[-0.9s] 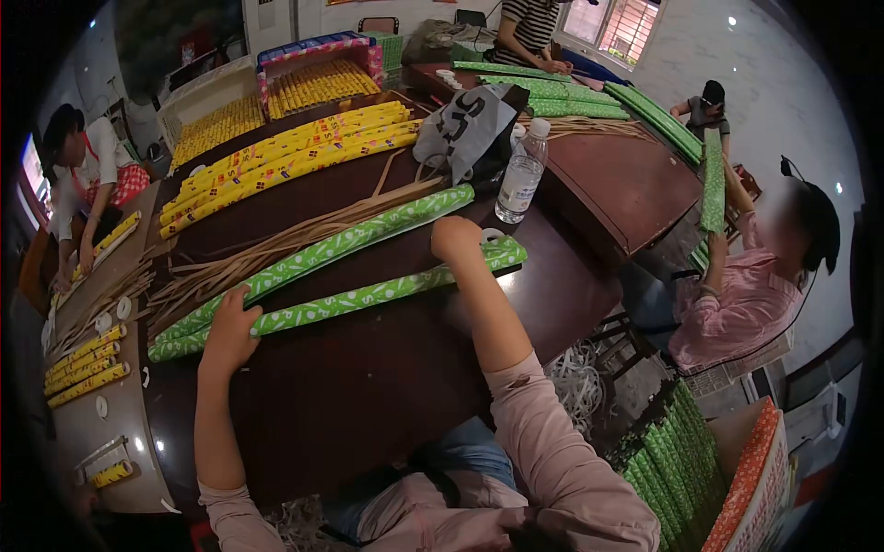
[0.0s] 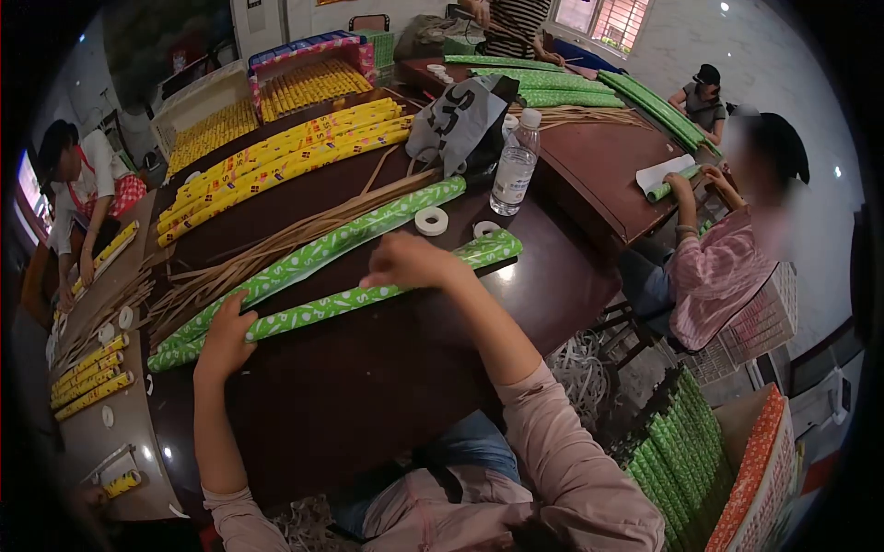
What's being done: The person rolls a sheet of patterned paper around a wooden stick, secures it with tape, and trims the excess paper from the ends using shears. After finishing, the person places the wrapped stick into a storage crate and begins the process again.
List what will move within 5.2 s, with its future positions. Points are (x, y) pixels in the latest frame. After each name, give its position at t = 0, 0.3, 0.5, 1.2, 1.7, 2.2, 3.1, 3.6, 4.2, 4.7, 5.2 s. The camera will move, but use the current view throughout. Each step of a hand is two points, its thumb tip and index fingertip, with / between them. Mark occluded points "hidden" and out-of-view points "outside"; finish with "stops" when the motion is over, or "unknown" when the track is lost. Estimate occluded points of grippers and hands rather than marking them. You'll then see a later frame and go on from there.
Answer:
green patterned paper-wrapped stick: (338, 304) (338, 313) (330, 353) (335, 246) (462, 273) (416, 366) (404, 396) (385, 405) (452, 390) (454, 379) (453, 379)
left hand: (248, 345)/(249, 325) (249, 353)/(244, 331) (253, 386)/(245, 357) (400, 482)/(402, 455) (315, 448)/(291, 431) (296, 448)/(288, 427) (267, 444)/(259, 426) (285, 444)/(284, 413) (278, 466)/(282, 433) (304, 459)/(294, 427) (311, 461)/(304, 425)
right hand: (371, 285)/(383, 264) (370, 327)/(372, 298) (383, 358)/(386, 332) (339, 303)/(350, 286) (349, 379)/(356, 346) (386, 427)/(373, 424) (512, 349)/(524, 320) (528, 351)/(547, 320) (546, 350)/(555, 318) (544, 331)/(546, 305) (546, 333)/(544, 310)

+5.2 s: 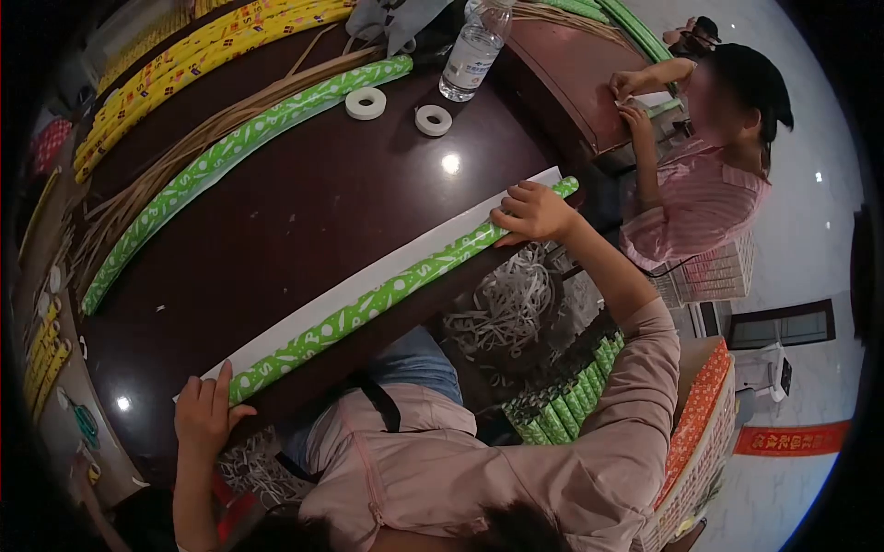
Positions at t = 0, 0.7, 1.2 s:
green patterned paper-wrapped stick: (384, 295) (389, 292) (324, 331)
left hand: (239, 403)/(223, 364) (208, 419)/(201, 386) (213, 418)/(200, 388)
right hand: (496, 241)/(496, 214) (493, 240)/(490, 207) (434, 134)/(441, 117)

